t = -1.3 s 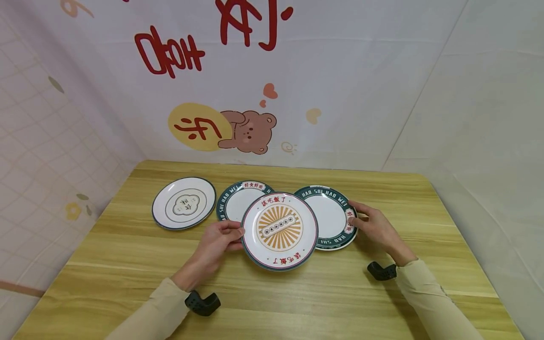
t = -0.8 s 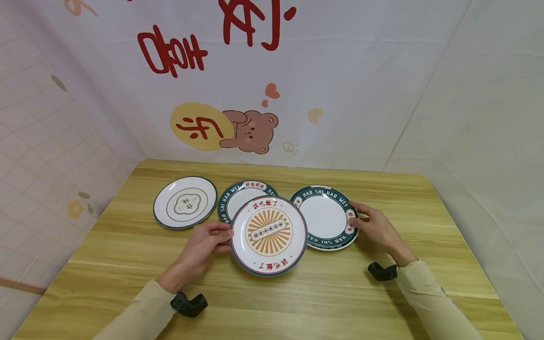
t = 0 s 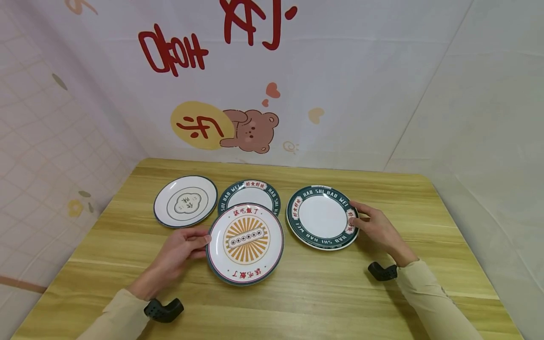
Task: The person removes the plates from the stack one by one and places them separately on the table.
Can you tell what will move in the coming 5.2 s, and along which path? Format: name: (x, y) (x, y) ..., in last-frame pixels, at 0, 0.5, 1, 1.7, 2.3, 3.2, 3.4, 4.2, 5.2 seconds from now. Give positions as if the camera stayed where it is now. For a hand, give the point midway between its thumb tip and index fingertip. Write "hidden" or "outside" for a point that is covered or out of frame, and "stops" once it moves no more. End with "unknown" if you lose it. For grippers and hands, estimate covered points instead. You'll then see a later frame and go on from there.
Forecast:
white plate with orange sunburst: (246, 243) (230, 251) (217, 261) (198, 264) (184, 268) (166, 272) (162, 272) (156, 269) (156, 269)
left hand: (210, 237) (194, 245) (182, 252) (164, 255) (153, 259) (135, 259) (131, 259) (124, 258) (126, 234)

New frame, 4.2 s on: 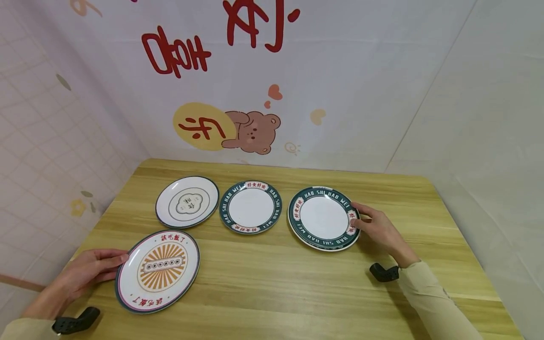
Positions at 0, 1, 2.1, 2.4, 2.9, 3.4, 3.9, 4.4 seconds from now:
left hand: (127, 258) (130, 235) (195, 214) (225, 212) (256, 216) (275, 220) (286, 223) (290, 224)

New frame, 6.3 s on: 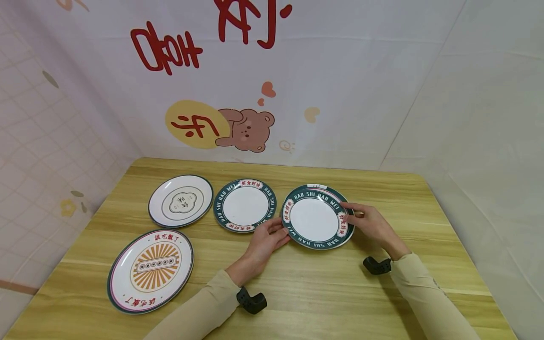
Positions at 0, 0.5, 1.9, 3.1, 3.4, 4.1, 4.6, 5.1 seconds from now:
white plate with teal lettered rim: (316, 218) (314, 220) (309, 235) (290, 250) (284, 253) (269, 261) (258, 266) (249, 272)
left hand: (286, 226) (287, 227) (274, 231) (254, 237) (248, 238) (236, 245) (226, 248) (218, 251)

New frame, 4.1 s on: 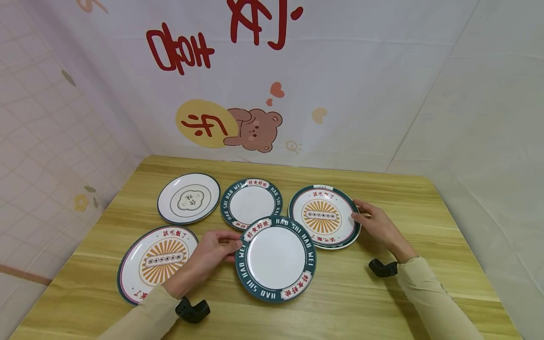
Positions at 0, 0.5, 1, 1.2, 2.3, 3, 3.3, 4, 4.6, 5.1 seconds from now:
white plate with teal lettered rim: (275, 259) (265, 264) (255, 269) (253, 270) (244, 277) stops
left hand: (242, 242) (232, 245) (225, 248) (223, 248) (217, 250) (219, 252) (219, 250) (254, 220) (285, 215) (292, 217)

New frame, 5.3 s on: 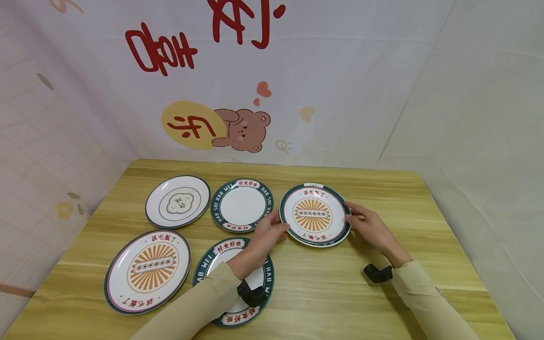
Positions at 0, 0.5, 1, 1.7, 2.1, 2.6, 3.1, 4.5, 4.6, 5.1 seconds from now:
white plate with orange sunburst: (313, 215) (313, 215) (310, 214) (310, 216) (309, 215) (307, 216) (307, 216) (315, 234) (316, 236) (319, 249)
left hand: (284, 217) (285, 219) (285, 221) (284, 221) (284, 219) (280, 218) (279, 218) (282, 226) (282, 227) (285, 235)

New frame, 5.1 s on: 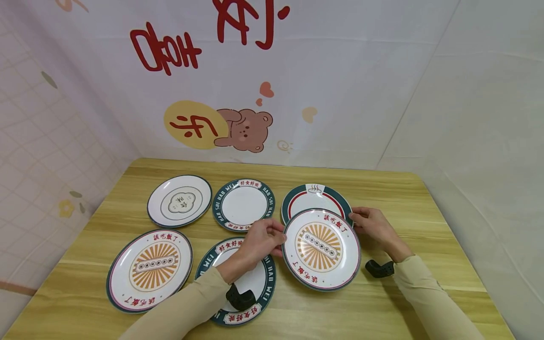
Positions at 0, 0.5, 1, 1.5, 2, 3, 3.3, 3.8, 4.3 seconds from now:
white plate with orange sunburst: (321, 249) (323, 263) (324, 279) (323, 290) (322, 295) stops
left hand: (287, 235) (290, 244) (293, 255) (295, 260) (296, 262) (296, 261) (297, 260) (290, 234) (260, 211)

